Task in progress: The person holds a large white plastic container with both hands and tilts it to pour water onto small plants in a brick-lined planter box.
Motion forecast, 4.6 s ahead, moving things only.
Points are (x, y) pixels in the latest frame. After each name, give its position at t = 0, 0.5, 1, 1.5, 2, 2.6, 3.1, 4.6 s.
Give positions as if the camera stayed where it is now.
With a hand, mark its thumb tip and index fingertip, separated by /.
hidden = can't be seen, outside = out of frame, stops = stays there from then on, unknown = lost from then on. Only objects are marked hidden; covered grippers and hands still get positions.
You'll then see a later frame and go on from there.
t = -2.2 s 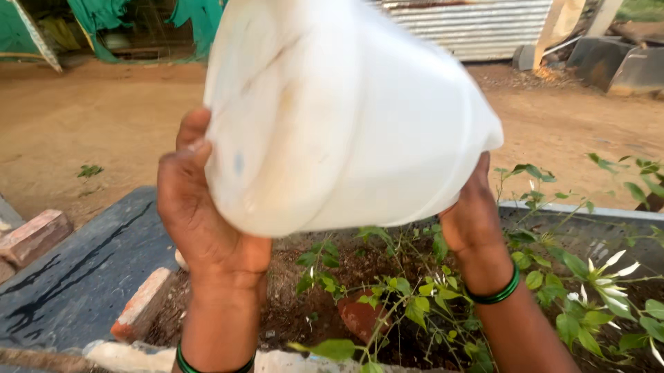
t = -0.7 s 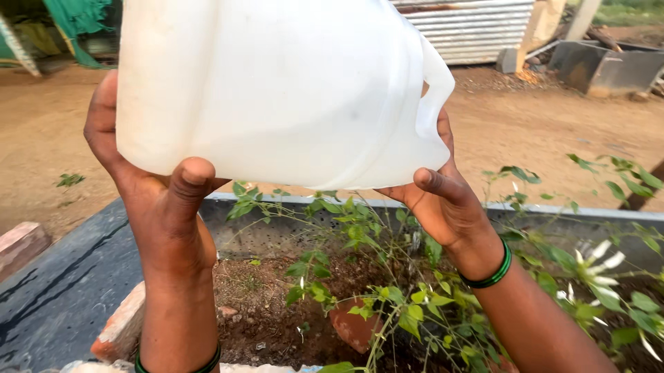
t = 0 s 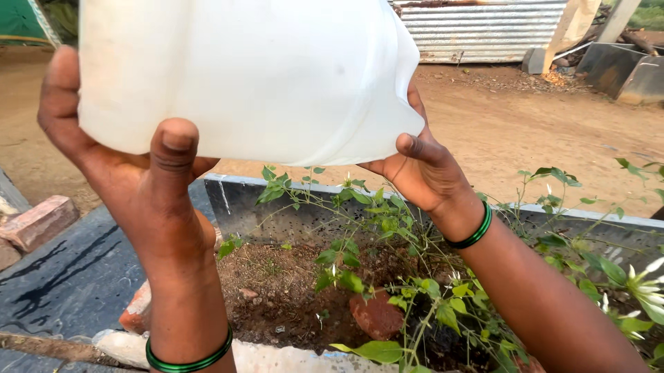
large white plastic container: (247, 79) (310, 79) (418, 78) (513, 85) (554, 91) (498, 97) (453, 98) (489, 96)
left hand: (188, 142)/(68, 76) (239, 108)/(161, 62) (387, 118)/(286, 64) (496, 139)/(385, 54) (533, 153)/(396, 68) (509, 158)/(364, 61) (471, 198)/(338, 96) (530, 173)/(376, 77)
right hand: (399, 139)/(394, 69) (431, 165)/(435, 93) (528, 178)/(520, 111) (633, 161)/(588, 99) outside/(630, 93) (643, 161)/(569, 98) (593, 160)/(513, 106) (646, 153)/(549, 102)

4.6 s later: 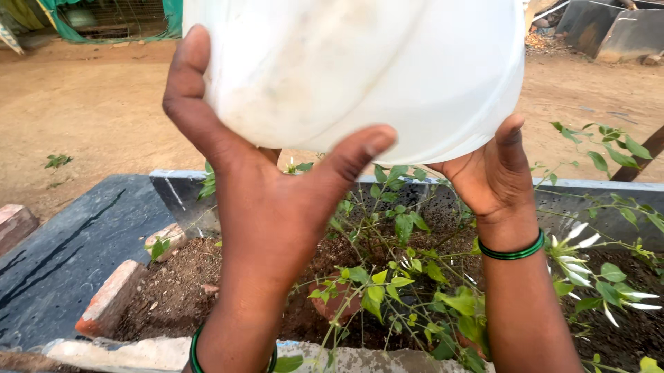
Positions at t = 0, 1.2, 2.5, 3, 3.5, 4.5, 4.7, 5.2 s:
large white plastic container: (358, 73) (521, 69) (490, 77) (408, 82) (372, 90) (426, 100) (418, 95) (377, 78)
left hand: (372, 149)/(199, 62) (420, 169)/(348, 76) (427, 180)/(306, 44) (362, 180)/(239, 51) (341, 199)/(224, 73) (404, 211)/(278, 71) (374, 191)/(283, 80) (293, 183)/(164, 45)
right hand: (518, 120)/(455, 73) outside/(622, 43) outside/(577, 37) (609, 114)/(505, 54) (587, 115)/(486, 49) (619, 126)/(532, 40) (611, 120)/(513, 42) (562, 112)/(494, 36)

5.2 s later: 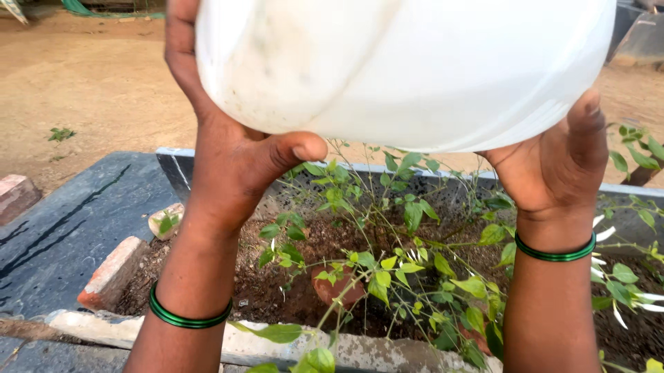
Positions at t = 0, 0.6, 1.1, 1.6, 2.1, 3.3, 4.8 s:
large white plastic container: (403, 64) (402, 17) (407, 13) (396, 60) (355, 53) (403, 12) outside
left hand: (313, 165)/(189, 21) (344, 150)/(218, 9) (330, 149)/(225, 8) (317, 153)/(202, 24) (304, 137)/(175, 9) (330, 120)/(199, 5) (325, 71)/outside
right hand: (591, 108)/(522, 30) (593, 95)/(519, 36) (581, 103)/(523, 38) (550, 113)/(493, 51) (510, 115)/(452, 61) (556, 105)/(513, 39) (609, 23)/outside

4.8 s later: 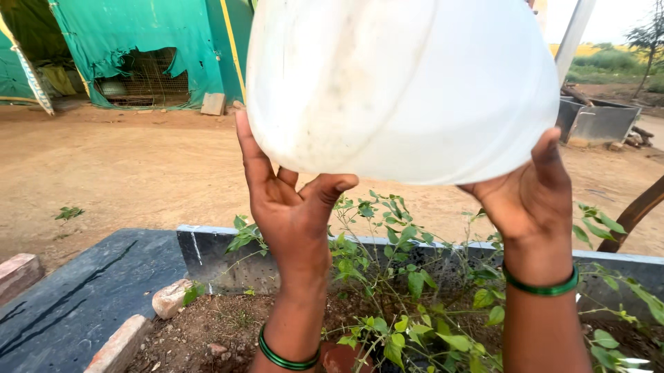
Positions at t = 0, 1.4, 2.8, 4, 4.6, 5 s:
large white plastic container: (399, 87) (402, 122) (361, 144) (366, 147) (350, 147) (364, 146)
left hand: (346, 169)/(241, 108) (341, 219)/(236, 104) (289, 228)/(195, 122) (323, 217)/(217, 122) (303, 214)/(205, 124) (313, 213)/(219, 113)
right hand: (549, 131)/(489, 81) (536, 188)/(488, 126) (501, 206)/(464, 144) (499, 202)/(452, 149) (483, 197)/(434, 152) (497, 193)/(443, 149)

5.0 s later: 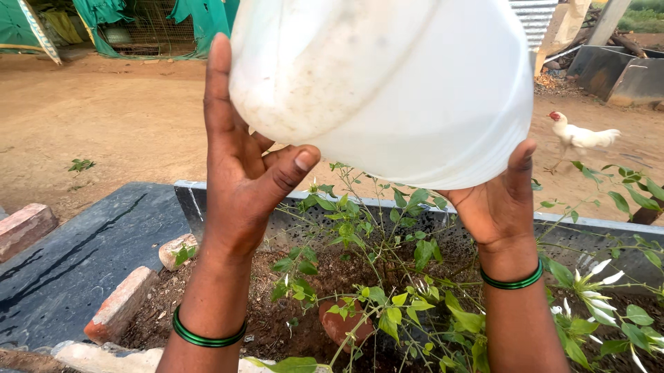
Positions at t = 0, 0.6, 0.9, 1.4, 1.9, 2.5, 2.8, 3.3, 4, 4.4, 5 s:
large white plastic container: (382, 87) (418, 86) (416, 85) (401, 88) (387, 92) (375, 93) (387, 96) (417, 101) (469, 99) (524, 93) (476, 95)
left hand: (317, 158)/(214, 40) (343, 155)/(252, 45) (335, 156)/(241, 48) (334, 148)/(247, 70) (343, 149)/(234, 60) (348, 148)/(212, 59) (357, 163)/(218, 69) (376, 174)/(251, 70) (430, 164)/(316, 63) (480, 156)/(360, 52) (432, 144)/(319, 46)
right hand: (534, 147)/(473, 100) (569, 145)/(504, 93) (571, 142)/(506, 90) (550, 138)/(481, 96) (534, 138)/(465, 102) (523, 138)/(449, 106) (538, 136)/(459, 100) (565, 139)/(484, 95) (636, 142)/(542, 93) outside/(596, 90) (646, 141)/(548, 96)

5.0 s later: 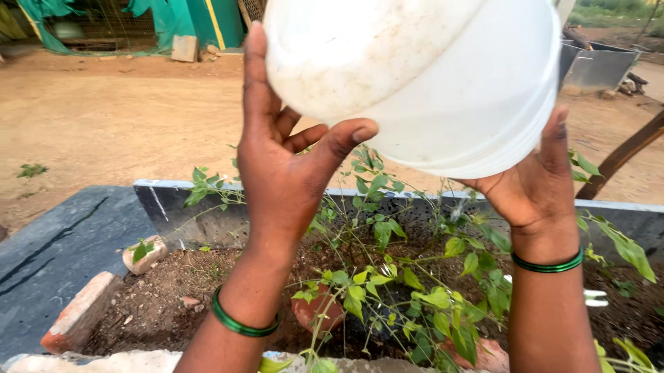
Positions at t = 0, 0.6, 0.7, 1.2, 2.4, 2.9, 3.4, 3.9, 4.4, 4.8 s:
large white plastic container: (415, 79) (259, 76) (233, 72) (244, 78) (486, 72) (436, 73) (390, 76) (361, 80) (351, 81) (347, 80)
left hand: (371, 126)/(254, 30) (216, 131)/(48, 26) (194, 130)/(9, 25) (217, 149)/(37, 35) (459, 171)/(351, 51) (416, 158)/(313, 48) (366, 145)/(247, 36) (339, 146)/(204, 36) (326, 138)/(176, 35) (322, 139)/(175, 34)
right hand: (563, 116)/(486, 80) (423, 121)/(365, 98) (401, 123)/(345, 103) (399, 122)/(346, 98) (636, 124)/(549, 81) (587, 122)/(511, 89) (529, 117)/(466, 87) (501, 119)/(443, 89) (498, 117)/(435, 84) (495, 117)/(436, 87)

